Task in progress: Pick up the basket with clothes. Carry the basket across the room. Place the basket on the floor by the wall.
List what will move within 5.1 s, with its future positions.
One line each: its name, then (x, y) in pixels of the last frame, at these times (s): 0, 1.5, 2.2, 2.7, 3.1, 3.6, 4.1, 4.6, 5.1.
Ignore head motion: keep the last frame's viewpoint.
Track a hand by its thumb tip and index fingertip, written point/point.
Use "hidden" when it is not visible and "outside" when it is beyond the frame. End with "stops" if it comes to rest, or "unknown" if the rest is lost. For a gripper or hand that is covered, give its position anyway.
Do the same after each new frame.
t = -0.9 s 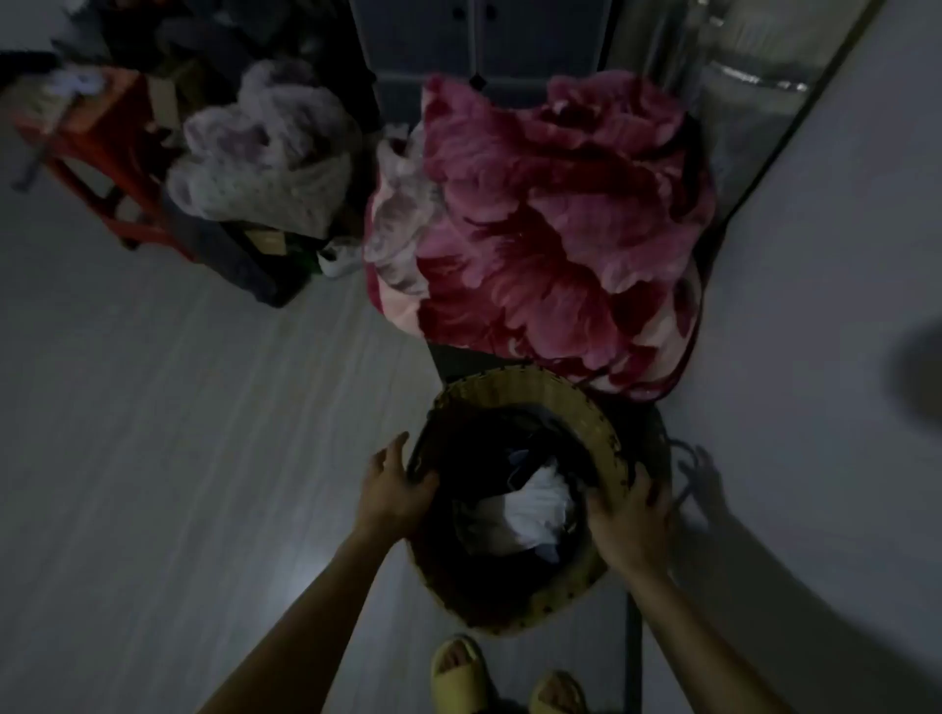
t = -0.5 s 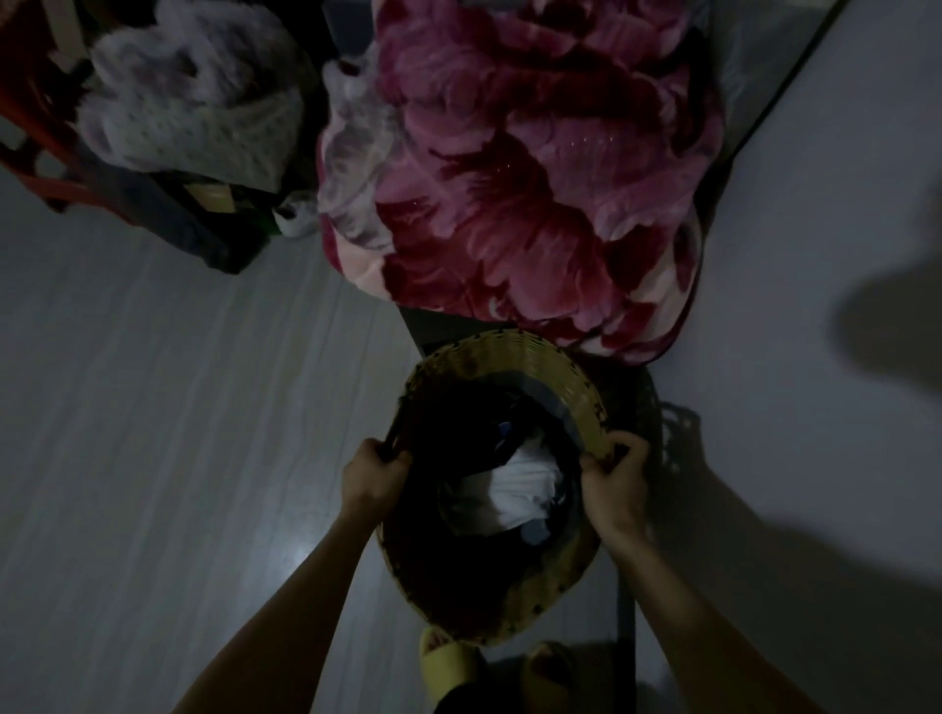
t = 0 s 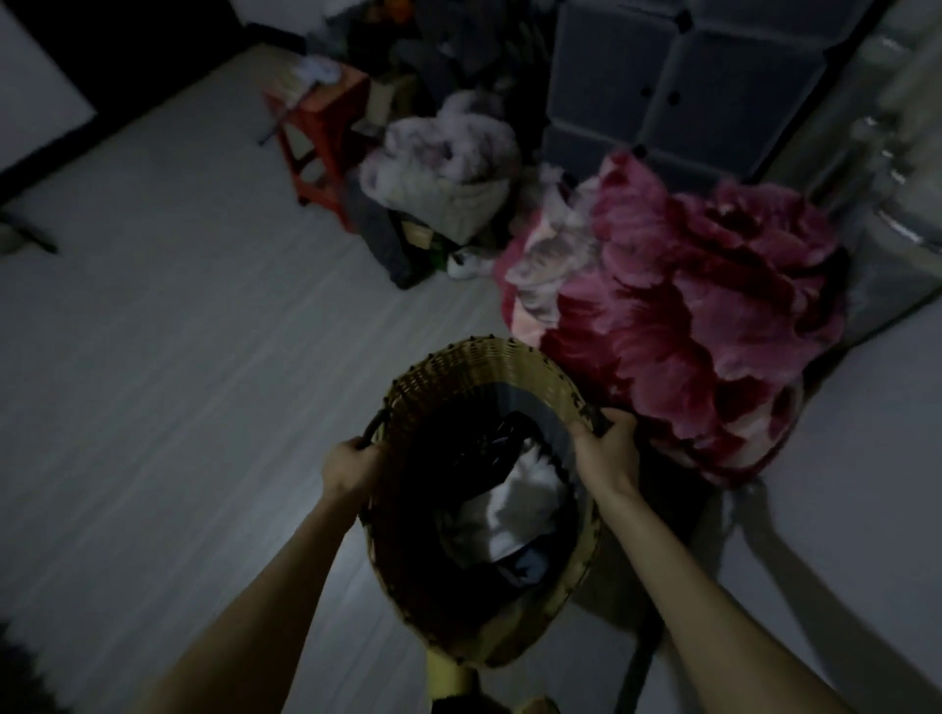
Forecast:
woven wicker basket with clothes: (483, 498) outside outside outside outside outside outside outside outside
left hand: (383, 447)/(387, 460) outside outside outside outside outside outside outside outside
right hand: (575, 420)/(598, 414) outside outside outside outside outside outside outside outside

